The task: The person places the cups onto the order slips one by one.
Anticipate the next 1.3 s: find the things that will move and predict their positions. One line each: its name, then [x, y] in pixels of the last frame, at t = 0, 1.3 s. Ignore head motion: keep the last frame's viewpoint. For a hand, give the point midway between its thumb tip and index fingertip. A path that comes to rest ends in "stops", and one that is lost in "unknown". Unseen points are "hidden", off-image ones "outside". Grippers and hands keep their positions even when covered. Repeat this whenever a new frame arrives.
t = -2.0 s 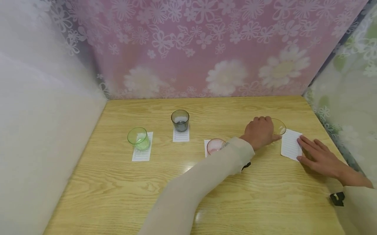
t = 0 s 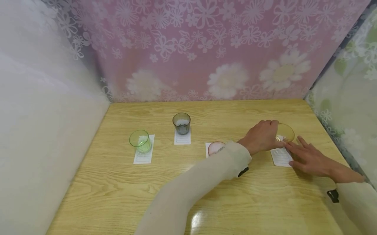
yellow glass cup: [283, 136] [288, 143]
left hand: [284, 136] [290, 144]

